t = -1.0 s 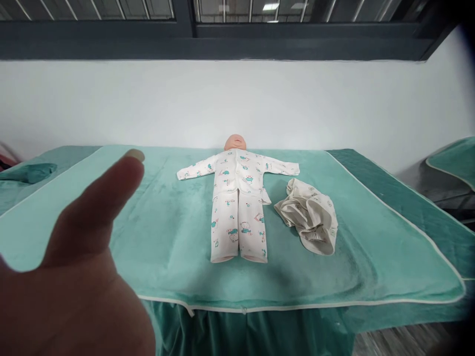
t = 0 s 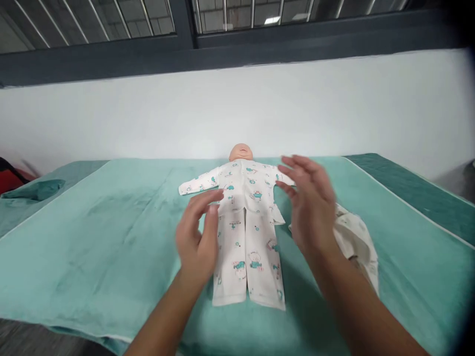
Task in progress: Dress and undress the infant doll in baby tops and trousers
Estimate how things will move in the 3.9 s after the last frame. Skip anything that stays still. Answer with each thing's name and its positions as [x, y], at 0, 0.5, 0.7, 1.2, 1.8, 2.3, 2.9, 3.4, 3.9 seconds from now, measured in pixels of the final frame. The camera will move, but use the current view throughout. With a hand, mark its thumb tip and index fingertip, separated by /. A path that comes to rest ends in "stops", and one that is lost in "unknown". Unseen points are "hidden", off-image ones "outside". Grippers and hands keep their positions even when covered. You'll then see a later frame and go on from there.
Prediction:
right hand: [301, 170]/[294, 153] [249, 163]/[244, 160] [248, 160]/[242, 160] [248, 158]/[247, 160] [248, 158]/[247, 160] [248, 158]/[247, 159] [248, 159]/[247, 159] [245, 159]/[246, 163] [242, 166]/[245, 169]

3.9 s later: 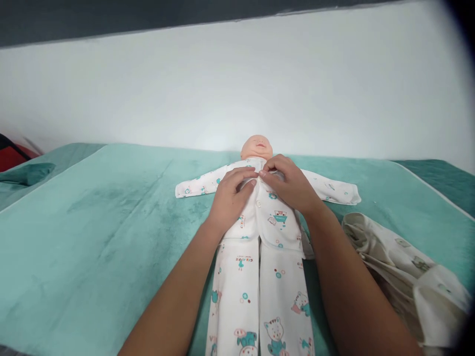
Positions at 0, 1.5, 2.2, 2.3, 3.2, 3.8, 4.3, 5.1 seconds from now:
white baby top with teal prints: [260, 206] [261, 215] [260, 216] [260, 216] [260, 216] [246, 208] [293, 194] [307, 209]
left hand: [254, 181]/[263, 176] [260, 203]/[264, 207] [260, 206]/[258, 209] [261, 206]/[256, 209] [266, 205]/[253, 203] [251, 184]/[242, 182] [209, 181]/[207, 178] [225, 183]/[234, 169]
right hand: [263, 171]/[266, 176] [259, 186]/[265, 198] [256, 188]/[257, 193] [255, 187]/[258, 193] [256, 187]/[257, 196] [287, 167]/[287, 168] [322, 197]/[324, 195] [323, 207]/[311, 193]

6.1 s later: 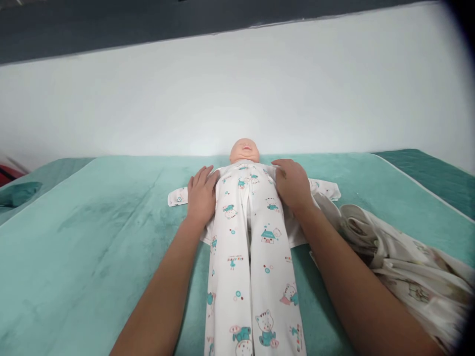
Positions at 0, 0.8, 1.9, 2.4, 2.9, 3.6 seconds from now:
infant doll: [246, 196] [246, 196] [253, 196] [264, 194] [269, 194] [247, 196]
white baby top with teal prints: [295, 223] [292, 219] [213, 216] [217, 218] [219, 219] [207, 219]
left hand: [214, 185]/[220, 173] [206, 185]/[211, 177] [202, 189]/[208, 179] [199, 194]/[207, 185] [199, 195]/[200, 180] [198, 192]/[195, 182]
right hand: [281, 170]/[271, 164] [268, 169]/[264, 164] [223, 183]/[219, 183] [241, 177]/[237, 178] [241, 173]/[238, 173] [256, 170]/[249, 166]

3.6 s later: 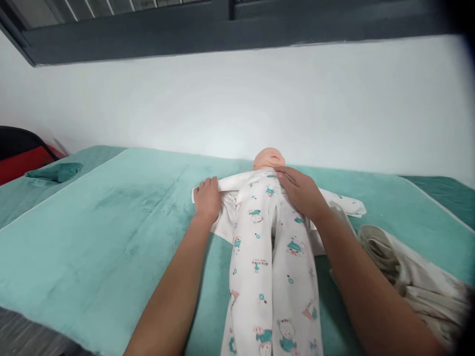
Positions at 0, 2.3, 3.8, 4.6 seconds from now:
infant doll: [269, 200] [245, 197] [257, 200] [257, 200]
white baby top with teal prints: [226, 216] [305, 211] [321, 231] [321, 231]
white baby trousers with teal prints: [272, 265] [272, 265] [264, 277] [271, 321]
left hand: [219, 189]/[217, 180] [281, 175]/[287, 169] [251, 194]/[241, 202] [232, 234]/[228, 234]
right hand: [282, 176]/[273, 171] [334, 192]/[333, 180] [276, 196]/[290, 205] [295, 237]/[298, 244]

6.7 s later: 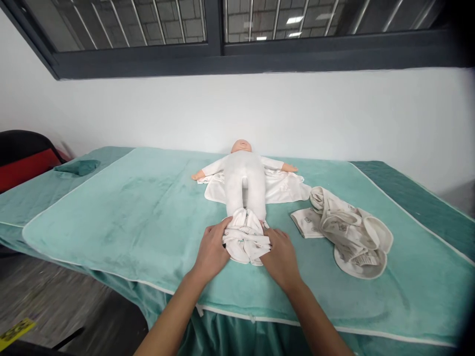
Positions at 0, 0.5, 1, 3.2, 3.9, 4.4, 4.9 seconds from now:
infant doll: [244, 178] [244, 178] [244, 178] [244, 178] [243, 176] [182, 158] [170, 165]
white baby trousers with teal prints: [246, 238] [248, 252] [238, 228] [205, 201] [202, 209] stops
left hand: [231, 240]/[231, 218] [230, 260]/[241, 231] [218, 223]/[214, 217] [198, 182]/[197, 175] [230, 170]/[235, 172] [169, 151]/[176, 158] [155, 167]/[150, 165]
right hand: [259, 240]/[261, 244] [263, 249]/[256, 247] [285, 241]/[271, 229] [222, 157]/[223, 160] [238, 149]/[244, 152] [187, 135]/[189, 137] [186, 150]/[191, 147]

